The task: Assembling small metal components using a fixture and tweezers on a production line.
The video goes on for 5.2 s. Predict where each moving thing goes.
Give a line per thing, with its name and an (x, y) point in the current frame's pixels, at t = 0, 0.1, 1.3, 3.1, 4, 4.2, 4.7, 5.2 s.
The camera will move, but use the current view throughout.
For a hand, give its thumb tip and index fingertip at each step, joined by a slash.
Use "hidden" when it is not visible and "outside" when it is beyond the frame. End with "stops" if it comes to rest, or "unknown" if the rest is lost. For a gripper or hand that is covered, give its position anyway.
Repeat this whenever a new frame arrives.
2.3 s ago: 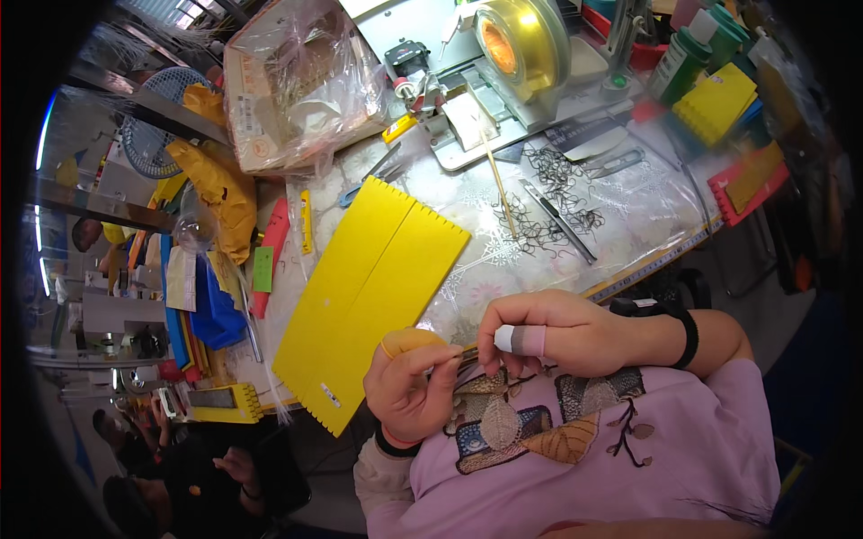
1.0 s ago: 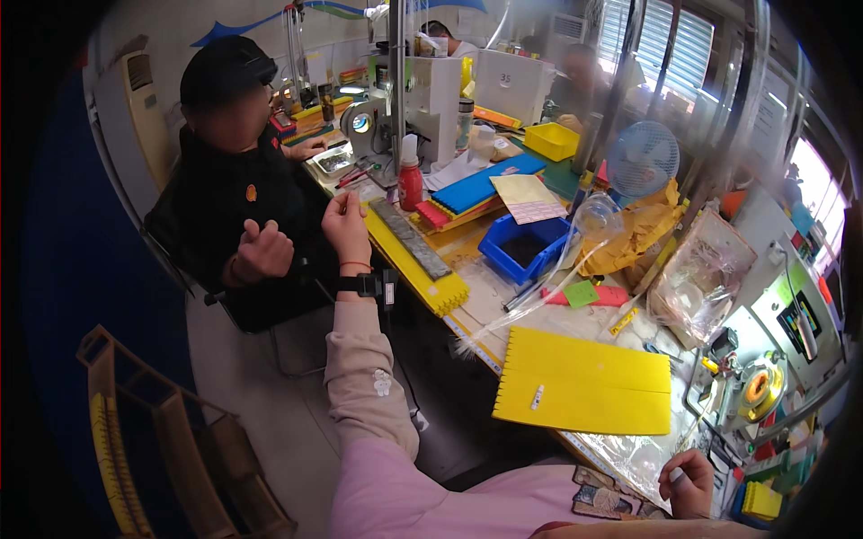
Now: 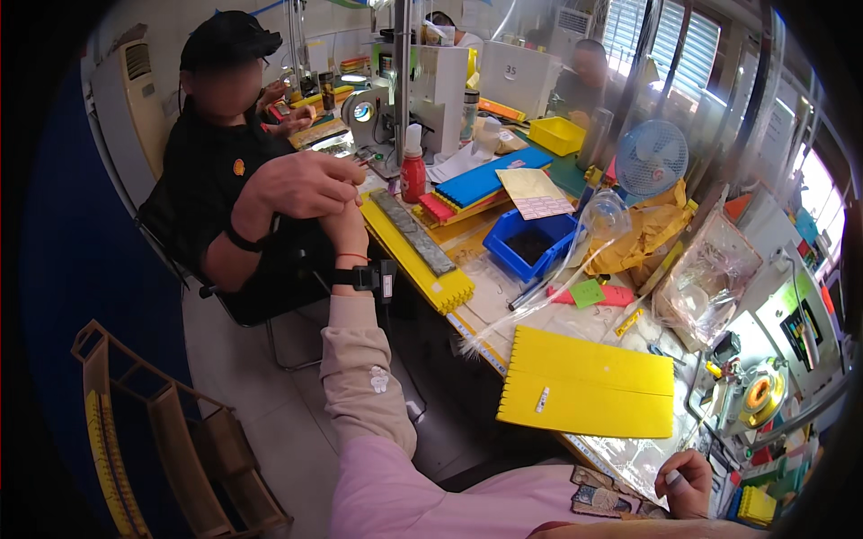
white gooseneck lamp: hidden hidden (808, 350) (808, 350) (808, 350) (787, 332) stops
small thin metal component: hidden hidden hidden hidden (734, 376) (727, 374) (711, 368) (732, 373)
left hand: (349, 179)/(348, 185) (349, 179)/(348, 185) (483, 306)/(475, 302) (730, 367)/(749, 362) (727, 369)/(736, 370) (727, 294)/(746, 283) (719, 362)/(697, 368) (721, 383)/(732, 378)
right hand: (672, 470)/(670, 470) (671, 470)/(670, 469) (683, 485)/(684, 475) (725, 407)/(707, 407) (726, 388)/(720, 394) (726, 386)/(715, 386) (728, 376)/(725, 378) (728, 387)/(727, 390)

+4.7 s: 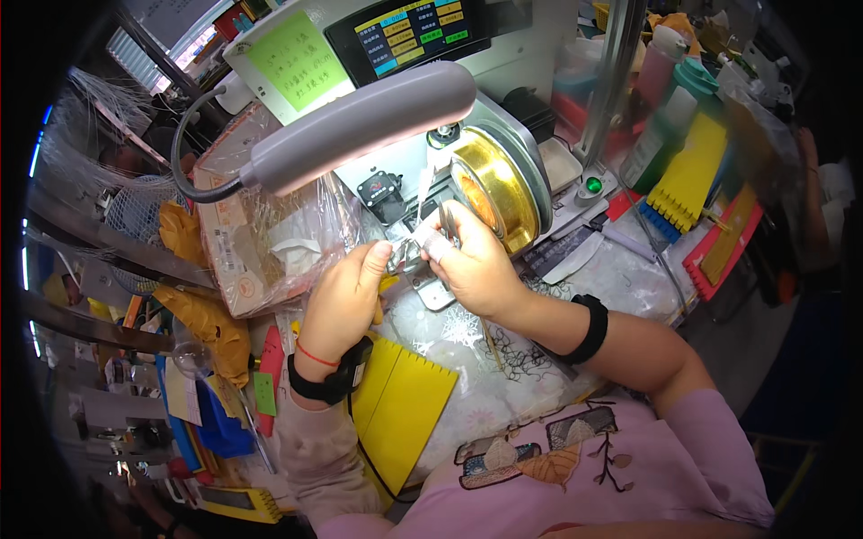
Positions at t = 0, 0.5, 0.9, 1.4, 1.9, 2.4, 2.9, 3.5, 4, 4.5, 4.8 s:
dark metal tweezers: (558, 345) (558, 345) (558, 345) (558, 345) (558, 345) (558, 345) (558, 345) (558, 345) (558, 345) (545, 315) (546, 322)
small metal thread snips: (445, 226) (468, 240) (440, 270) hidden hidden hidden hidden (559, 269) stops
translucent white glue bottle: (678, 106) (678, 106) (678, 106) (678, 106) (684, 106) (561, 268) (559, 261) (730, 115) (681, 109) stops
small thin metal component: (401, 251) (413, 242) (421, 261) (441, 267) (453, 275) (465, 282) (462, 280) (474, 286) (484, 290) (490, 299) (479, 295)
left hand: (388, 249)/(393, 268) (421, 270)/(418, 256) (427, 280)/(430, 274) (431, 275)/(433, 276) (456, 294)/(458, 292) (448, 303)/(459, 291) (444, 298)/(456, 293) (445, 297)/(451, 288) (473, 328)/(472, 316) (476, 315)/(480, 316) (474, 311)/(478, 308)
right hand: (422, 235)/(423, 241) (438, 252)/(442, 255) (457, 286)/(443, 261) (520, 319)/(503, 282) (672, 113)/(670, 101) (534, 302)/(531, 266) (554, 282)/(535, 254) (752, 105)/(748, 100) (582, 323)/(587, 296) (572, 330)/(568, 307) (528, 326)/(524, 311)

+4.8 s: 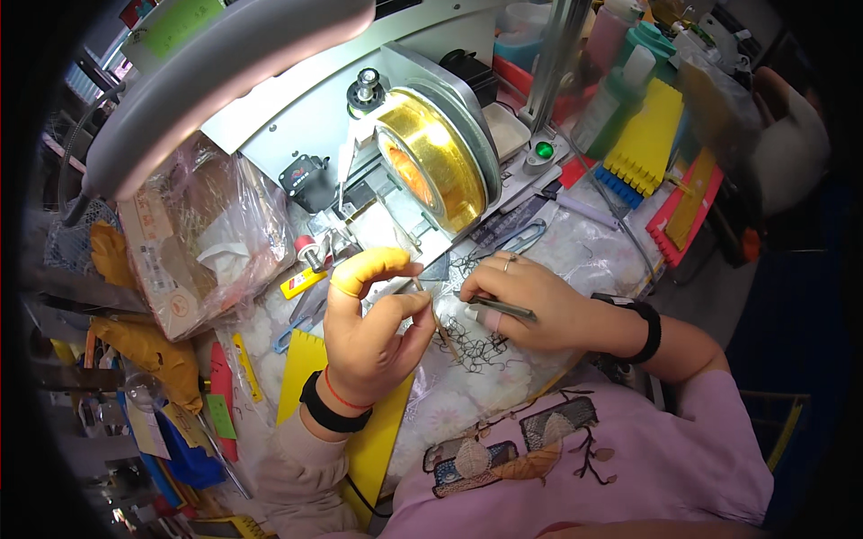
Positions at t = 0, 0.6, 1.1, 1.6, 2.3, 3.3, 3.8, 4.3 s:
dark metal tweezers: (502, 307) (518, 322) (543, 321) (510, 291) stops
small thin metal component: (421, 284) (418, 288) (415, 286) (394, 180) (559, 242) hidden hidden hidden
left hand: (419, 303)/(421, 301) (419, 302)/(419, 298) (409, 299)/(409, 301) (387, 191)/(387, 183) (550, 259)/(548, 238) (465, 444)/(452, 434) (407, 459)/(390, 455) (395, 434)/(377, 425)
right hand: (482, 312)/(476, 296) (489, 334)/(485, 307) (515, 342)/(510, 311) (457, 157)/(430, 140) (569, 248)/(590, 239) unknown

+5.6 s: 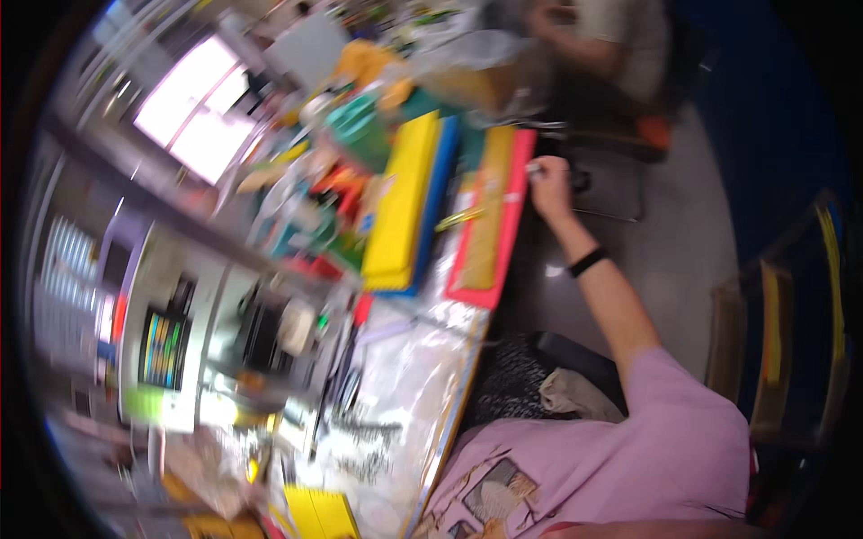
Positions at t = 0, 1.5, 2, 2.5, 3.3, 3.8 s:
dark metal tweezers: (367, 419) (367, 419) (367, 419) (359, 430) outside outside
lavender utility knife: hidden hidden (378, 335) (378, 335) (362, 438) (355, 503)
left hand: (361, 538)/(348, 535) outside/(354, 537) outside outside outside outside/(349, 533)
right hand: (535, 170)/(534, 165) (426, 427)/(409, 423) (399, 451)/(386, 446) (396, 434)/(376, 420) (368, 337)/(360, 330) (385, 498)/(355, 490)

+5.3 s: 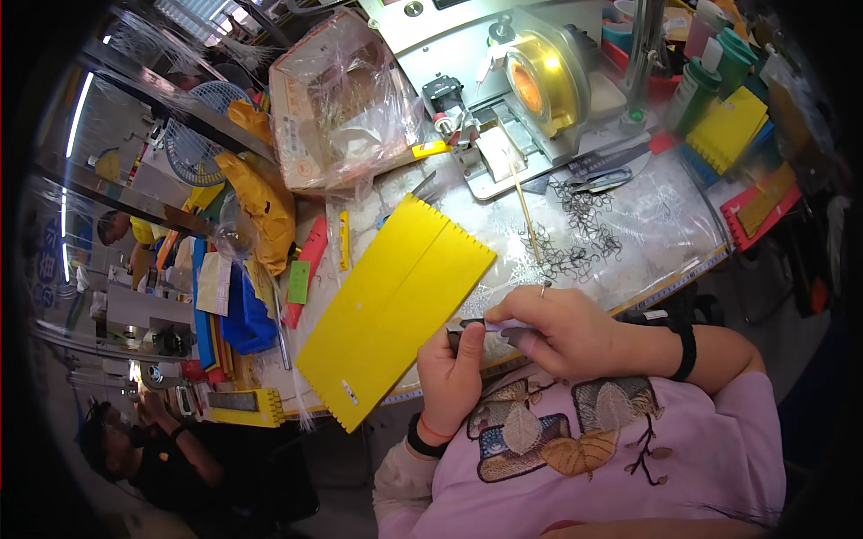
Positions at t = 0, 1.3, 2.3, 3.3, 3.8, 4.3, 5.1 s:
dark metal tweezers: (454, 338) (466, 359) (475, 347) (538, 310) (541, 303) (643, 227) (668, 195)
lavender utility knife: (502, 326) (517, 296) (516, 285) (696, 191) stops
left hand: (474, 327)/(474, 340) (459, 331)/(470, 320) (498, 333)/(487, 353) (493, 306)/(500, 284) (494, 293)/(489, 285) (484, 291)/(484, 285) (526, 295)/(530, 279)
right hand: (514, 337)/(500, 319) (532, 313)/(513, 284) (541, 315)/(520, 293) (556, 313)/(547, 279) (553, 316)/(550, 301) (643, 257)/(641, 230) (655, 234)/(665, 199)

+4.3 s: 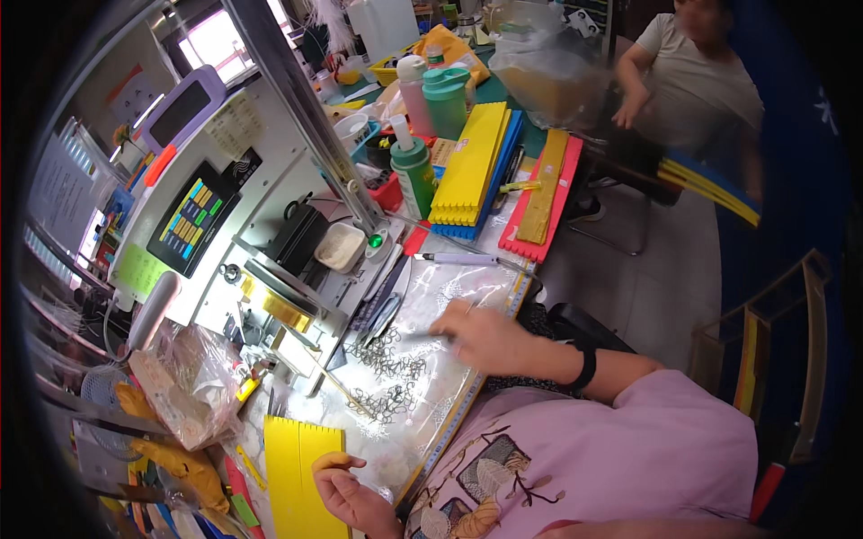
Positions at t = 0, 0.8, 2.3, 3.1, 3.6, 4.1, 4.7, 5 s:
dark metal tweezers: (429, 336) (432, 293) (445, 301) stops
left hand: (341, 468)/(340, 464) (379, 448)/(372, 436) (421, 423)/(419, 416) (423, 424)/(423, 416) (430, 425)/(429, 416) (419, 430)/(422, 412) (416, 423)/(415, 401) (407, 434)/(401, 407)
right hand: (449, 353)/(433, 336) (450, 326)/(434, 296) (619, 265)/(623, 206) (705, 233)/(760, 182) (576, 208)/(569, 193) (473, 225)/(474, 190) (554, 153)/(561, 137) (662, 147)/(682, 187)

